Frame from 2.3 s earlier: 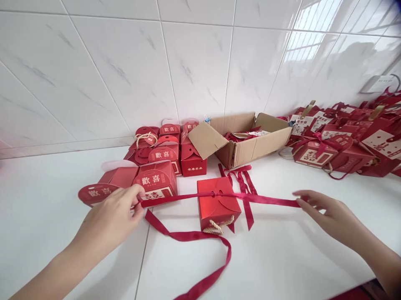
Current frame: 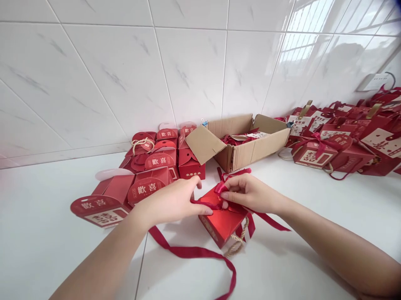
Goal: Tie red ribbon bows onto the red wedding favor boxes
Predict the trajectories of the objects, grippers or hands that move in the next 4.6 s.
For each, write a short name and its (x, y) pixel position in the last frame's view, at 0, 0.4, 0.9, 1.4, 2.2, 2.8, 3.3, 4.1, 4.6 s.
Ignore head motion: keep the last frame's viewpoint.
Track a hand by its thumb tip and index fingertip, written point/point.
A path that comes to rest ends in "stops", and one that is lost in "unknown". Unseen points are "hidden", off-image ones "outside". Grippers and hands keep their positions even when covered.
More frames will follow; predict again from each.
square red favor box with gold rope handle: (223, 217) (221, 218) (221, 215) (224, 213) (224, 214) (224, 210) (224, 210) (218, 205) (220, 205)
red satin ribbon: (219, 193) (222, 194) (221, 185) (224, 180) (224, 193) (220, 181) (222, 185) (226, 184) (227, 190)
left hand: (212, 209)/(203, 194) (219, 184)/(217, 195) (220, 179)/(209, 185) (222, 188)/(218, 181) (216, 196)/(209, 195) (224, 195)/(208, 183) (219, 185)/(220, 179) (222, 184)/(224, 186) (219, 187)/(222, 190)
right hand: (219, 194)/(221, 204) (226, 204)/(235, 215) (220, 188)/(228, 204) (225, 187)/(230, 180) (231, 204)/(227, 203) (227, 191)/(219, 195) (225, 189)/(227, 197) (227, 175)/(223, 186) (230, 186)/(223, 176)

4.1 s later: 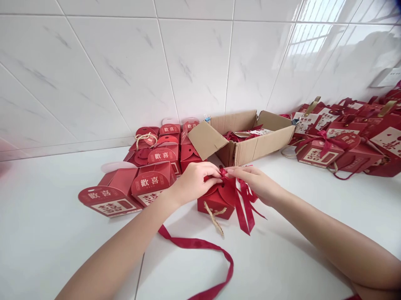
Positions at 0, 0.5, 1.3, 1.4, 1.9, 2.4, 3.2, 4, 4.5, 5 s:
square red favor box with gold rope handle: (217, 200) (221, 200) (226, 204) stops
red satin ribbon: (226, 179) (227, 185) (230, 192) (230, 188) (228, 187) (228, 190) (227, 189) (228, 194) stops
left hand: (222, 179)/(224, 181) (219, 182)/(222, 186) (222, 188)/(225, 192) (221, 188)/(225, 192) (221, 183)/(220, 188) (220, 183)/(217, 188) (218, 184)/(216, 189) (213, 191)/(217, 192) (220, 190)/(221, 193) (223, 196)/(216, 194)
right hand: (227, 171)/(223, 182) (230, 182)/(223, 171) (245, 178)/(244, 183) (232, 180)/(226, 170) (226, 191)/(224, 187) (224, 193)/(227, 196) (223, 191)/(225, 196) (230, 186)/(240, 190) (232, 181)/(233, 187) (234, 187)/(241, 190)

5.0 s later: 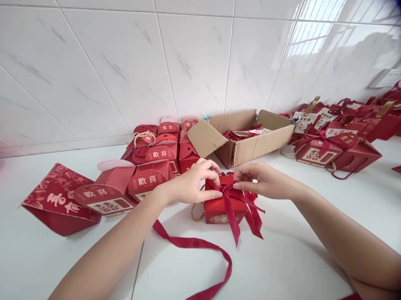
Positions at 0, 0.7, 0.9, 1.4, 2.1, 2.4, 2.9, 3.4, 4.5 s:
left hand: (222, 195)/(215, 193) (233, 194)/(214, 188) (234, 198)/(214, 189) (233, 187)/(214, 183) (230, 195)/(214, 189) (231, 182)/(214, 187) (233, 194)/(214, 188) (232, 195)/(214, 187) (232, 201)/(213, 190)
right hand: (233, 186)/(241, 189) (227, 183)/(240, 190) (228, 183)/(240, 188) (229, 181)/(239, 186) (237, 183)/(246, 186) (240, 186)/(249, 184) (235, 191)/(245, 186) (234, 181)/(235, 179) (236, 183)/(230, 181)

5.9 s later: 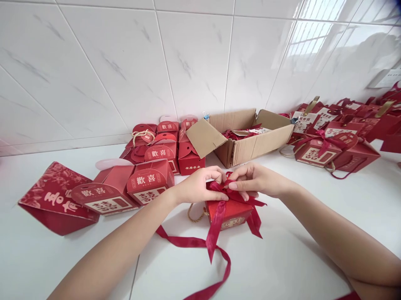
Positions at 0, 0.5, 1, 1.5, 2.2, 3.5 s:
left hand: (230, 201)/(213, 189) (229, 200)/(215, 185) (228, 204)/(209, 193) (226, 186)/(208, 190) (221, 189)/(205, 190) (230, 190)/(224, 194)
right hand: (229, 186)/(229, 192) (224, 193)/(246, 188) (228, 195)/(248, 190) (225, 182)/(248, 185) (229, 184)/(248, 188) (230, 183)/(239, 190)

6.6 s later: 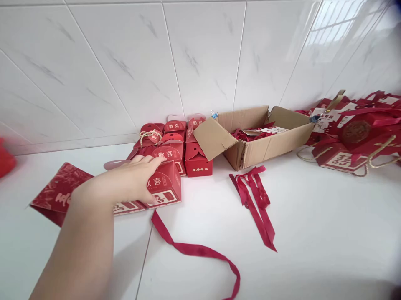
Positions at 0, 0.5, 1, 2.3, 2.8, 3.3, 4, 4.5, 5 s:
long red satin ribbon: (212, 253) (212, 253) (223, 266) (215, 259) (216, 265) (218, 270) (221, 268) (213, 273) hidden
red favor box with rounded printed flaps: (162, 183) (193, 192) (190, 200) (229, 209) (229, 209) (229, 209) (229, 209) hidden hidden
red favor box with red cord handles: hidden hidden hidden (316, 188) (316, 188) (316, 188) (268, 181) (237, 185) (232, 201)
bunch of red ribbon strips: (254, 198) (254, 198) (254, 198) (254, 198) (254, 198) (254, 198) (246, 211) (228, 234) (208, 238)
left hand: (160, 193)/(165, 162) (202, 189)/(204, 174) (185, 202)/(201, 172) (215, 282)/(192, 253) unknown

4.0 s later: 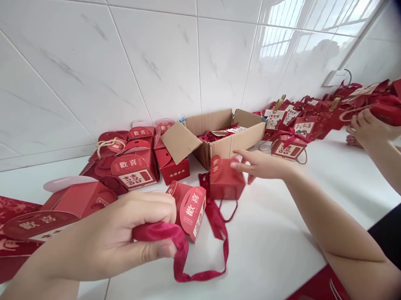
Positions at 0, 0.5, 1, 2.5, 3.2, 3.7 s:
long red satin ribbon: (182, 268) (180, 277) hidden (230, 225) stops
red favor box with rounded printed flaps: (188, 208) hidden hidden (118, 199) stops
red favor box with red cord handles: (226, 178) (196, 185) (190, 201) (192, 204) stops
bunch of red ribbon strips: (213, 208) (189, 234) (162, 241) stops
left hand: (174, 243)/(152, 248) (187, 233)/(177, 240) unknown
right hand: (230, 165)/(231, 156) (206, 199)/(205, 159) (206, 217)/(197, 169) (217, 180)/(232, 188) (218, 176)/(233, 184) (211, 180)/(224, 189)

